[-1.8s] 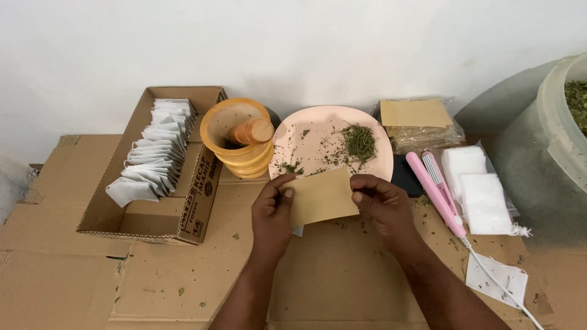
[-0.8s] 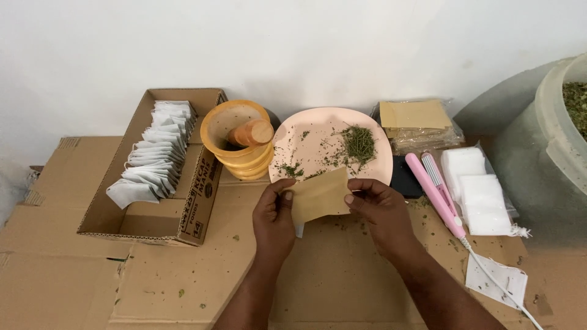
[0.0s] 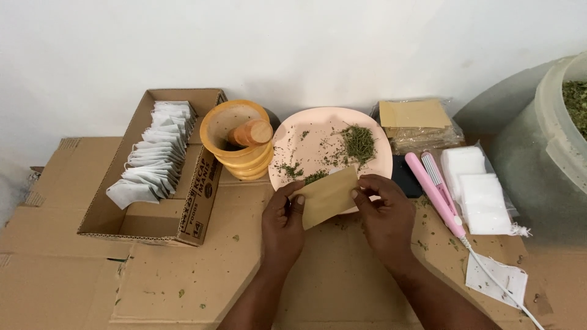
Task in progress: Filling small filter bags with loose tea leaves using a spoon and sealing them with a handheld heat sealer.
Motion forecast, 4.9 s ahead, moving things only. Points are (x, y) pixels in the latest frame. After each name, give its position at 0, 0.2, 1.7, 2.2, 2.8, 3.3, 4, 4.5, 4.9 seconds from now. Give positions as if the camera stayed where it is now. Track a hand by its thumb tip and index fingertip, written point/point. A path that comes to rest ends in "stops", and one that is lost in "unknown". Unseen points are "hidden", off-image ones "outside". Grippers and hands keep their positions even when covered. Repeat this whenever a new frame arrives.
brown paper pouch: (327, 196) (328, 197) (320, 201) stops
left hand: (297, 196)/(301, 182) (300, 197)/(304, 182) (287, 194)/(294, 182) (289, 193)/(296, 180) (287, 194)/(293, 180) (290, 194)/(296, 179) (323, 210)/(306, 180) (323, 211)/(308, 181) (335, 225)/(309, 176)
right hand: (355, 190)/(361, 183) (357, 190)/(361, 183) (346, 194)/(350, 191) (346, 197)/(351, 200) (342, 204)/(347, 201) (347, 205)/(345, 199) (349, 203)/(345, 196) (351, 208)/(349, 204) (354, 204)/(351, 199)

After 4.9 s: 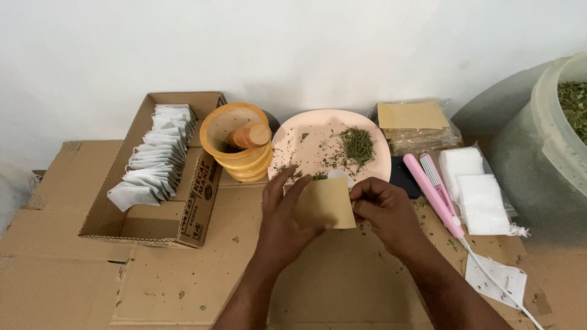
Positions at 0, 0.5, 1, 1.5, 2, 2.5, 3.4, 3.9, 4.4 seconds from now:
brown paper pouch: (323, 204) (327, 214) (328, 216) (326, 210) (328, 212) (329, 210) (328, 224) (325, 218) (320, 233)
left hand: (334, 225)/(308, 177) (341, 239)/(320, 180) (336, 240)/(321, 182) (330, 232)/(310, 176) (332, 239)/(316, 180) (318, 241)/(312, 177) (301, 245)/(332, 215) (305, 240)/(324, 206) (316, 260)/(325, 205)
right hand: (353, 204)/(350, 199) (345, 212)/(342, 211) (347, 216)/(338, 212) (347, 209)/(340, 205) (345, 211)/(334, 207) (368, 214)/(338, 202) (345, 224)/(353, 231) (357, 211)/(367, 224) (343, 226)/(341, 229)

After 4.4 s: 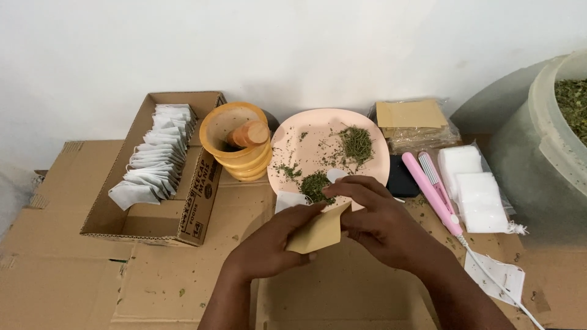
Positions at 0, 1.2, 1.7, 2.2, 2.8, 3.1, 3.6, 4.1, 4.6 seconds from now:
brown paper pouch: (318, 231) (323, 242) (317, 233) (311, 220) (321, 226) (319, 220) (315, 218) (314, 217) (311, 221)
left hand: (314, 258)/(324, 204) (325, 273)/(337, 217) (316, 267)/(319, 205) (315, 251)/(314, 193) (324, 256)/(325, 197) (320, 254)/(311, 186) (313, 258)/(299, 177) (288, 205)/(290, 180) (278, 200)/(288, 187)
right hand: (341, 225)/(339, 227) (344, 247)/(334, 243) (341, 244)/(360, 254) (337, 231)/(339, 235) (333, 252)/(344, 253) (335, 252)/(366, 246) (339, 255)/(348, 249) (339, 256)/(321, 238) (342, 240)/(360, 251)

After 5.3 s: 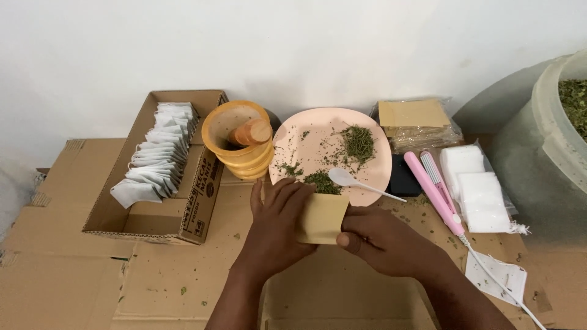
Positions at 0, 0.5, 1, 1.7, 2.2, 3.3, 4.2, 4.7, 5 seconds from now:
brown paper pouch: (319, 218) (311, 217) (306, 216) (278, 198) (275, 195) (275, 194) (288, 193) (293, 195) (293, 195)
filled white tea bag: (288, 213) (288, 213) (288, 213) (288, 213) (288, 213) (285, 212) (292, 176) stops
left hand: (319, 244)/(314, 190) (318, 229)/(312, 191) (320, 227)/(309, 192) (287, 213)/(275, 176) (286, 208)/(273, 173) (287, 207)/(274, 172) (300, 210)/(284, 172) (300, 212)/(288, 173) (301, 212)/(290, 173)
right hand: (339, 237)/(345, 246) (343, 237)/(320, 224) (346, 242)/(316, 226) (340, 206)/(332, 194) (308, 210)/(306, 193) (295, 202)/(298, 199) (341, 171)/(342, 174) (336, 172)/(337, 173) (335, 173)/(336, 175)

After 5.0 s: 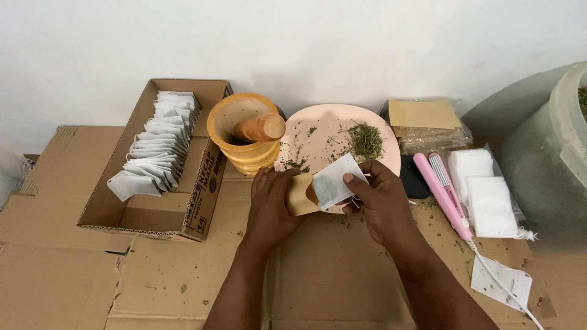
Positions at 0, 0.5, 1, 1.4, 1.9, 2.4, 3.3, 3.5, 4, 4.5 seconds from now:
brown paper pouch: (302, 194) (303, 196) (303, 196) (303, 196) (305, 198) (307, 199) (310, 202) (310, 203) (304, 203) (310, 214)
filled white tea bag: (338, 182) (339, 183) (336, 186) (333, 190) (333, 193) (334, 196) (332, 201) (331, 202) (322, 203) (325, 224)
left hand: (310, 211)/(299, 171) (308, 213)/(300, 170) (308, 215)/(301, 170) (306, 217)/(302, 170) (307, 217)/(303, 170) (306, 219)/(305, 173) (306, 223)/(308, 174) (307, 223)/(311, 176) (305, 228)/(306, 177) (306, 236)/(321, 188)
right hand: (349, 173)/(348, 175) (343, 175)/(346, 176) (337, 180)/(343, 181) (327, 190)/(333, 189) (335, 187)/(337, 190) (340, 187)/(343, 191) (334, 196)/(338, 197) (334, 198)/(338, 195) (342, 198)/(326, 193) (325, 215)/(325, 218)

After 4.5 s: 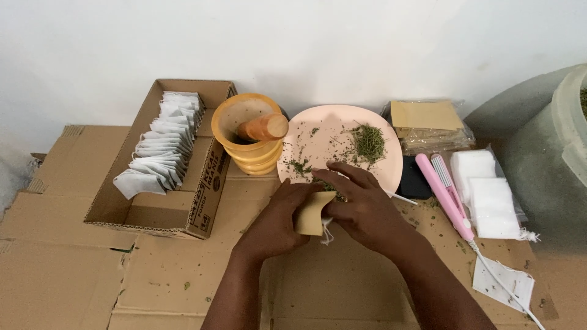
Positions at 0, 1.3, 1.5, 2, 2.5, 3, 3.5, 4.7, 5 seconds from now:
brown paper pouch: (312, 213) (321, 200) (318, 194) (304, 201) (306, 199) (319, 186) (320, 186) (312, 183) (310, 181)
left hand: (308, 235)/(323, 187) (298, 200)/(310, 189) (296, 191)/(299, 169) (271, 178)/(291, 172) (275, 178)/(292, 174) (294, 163)/(311, 164) (297, 161)/(311, 155) (280, 158)/(298, 153) (279, 159)/(294, 153)
right hand: (327, 214)/(327, 217) (330, 216)/(342, 209) (336, 209)/(342, 211) (324, 227)/(328, 226) (317, 219)/(311, 207) (334, 209)/(322, 202) (331, 216)/(324, 213) (363, 197)/(351, 186) (324, 212)/(330, 199)

